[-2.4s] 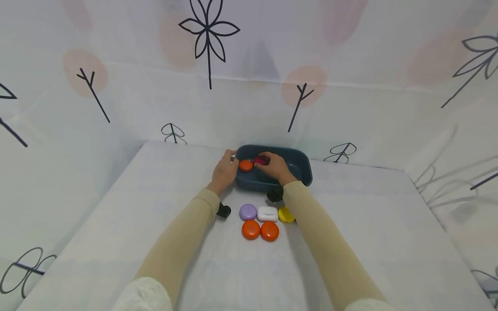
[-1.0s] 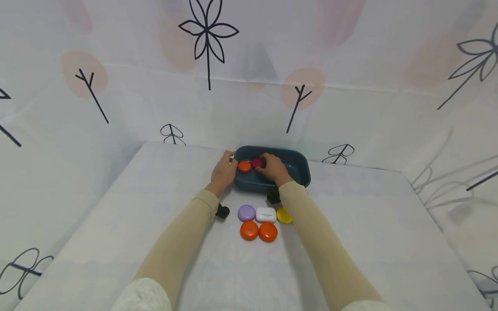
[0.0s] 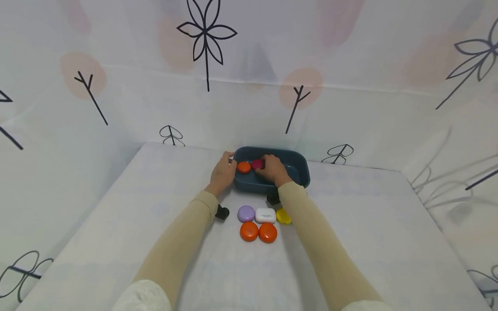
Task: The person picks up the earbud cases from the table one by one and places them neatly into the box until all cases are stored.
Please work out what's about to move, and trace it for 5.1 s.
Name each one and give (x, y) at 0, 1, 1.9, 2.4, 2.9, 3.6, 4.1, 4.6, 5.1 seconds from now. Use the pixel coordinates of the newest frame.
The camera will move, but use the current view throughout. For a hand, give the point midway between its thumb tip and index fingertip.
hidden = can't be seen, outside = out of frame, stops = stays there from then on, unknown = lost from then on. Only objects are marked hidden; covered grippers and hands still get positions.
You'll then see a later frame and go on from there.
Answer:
magenta round earbud case: (258, 164) (257, 160) (255, 165) (259, 176) (269, 188) (279, 215) (287, 228) stops
right hand: (266, 165) (265, 162) (262, 166) (268, 178) (278, 191) (288, 219) (296, 232) stops

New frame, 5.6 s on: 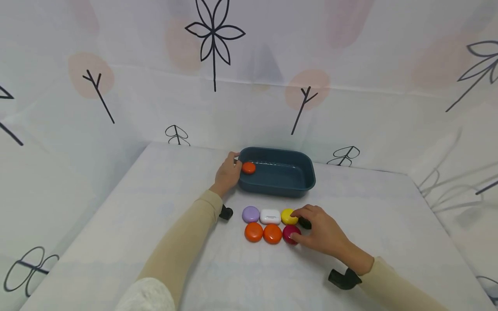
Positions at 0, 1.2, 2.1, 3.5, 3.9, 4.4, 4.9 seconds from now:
right hand: (298, 229) (294, 200) (282, 178) (260, 165) (257, 165) stops

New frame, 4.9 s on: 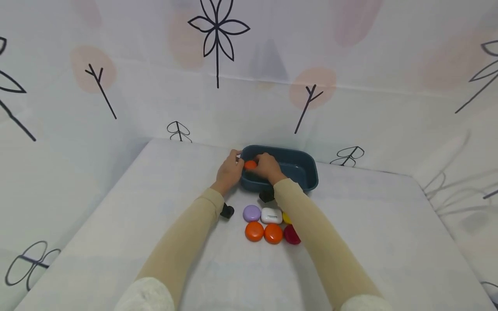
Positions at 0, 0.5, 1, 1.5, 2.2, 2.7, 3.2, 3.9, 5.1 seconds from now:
orange round earbud case: (251, 165) (251, 164) (252, 164) (257, 165) (263, 167) (269, 169) (283, 179) (299, 194) (314, 226)
right hand: (258, 166) (258, 165) (259, 166) (263, 166) (269, 168) (275, 171) (289, 181) (305, 197) (321, 230)

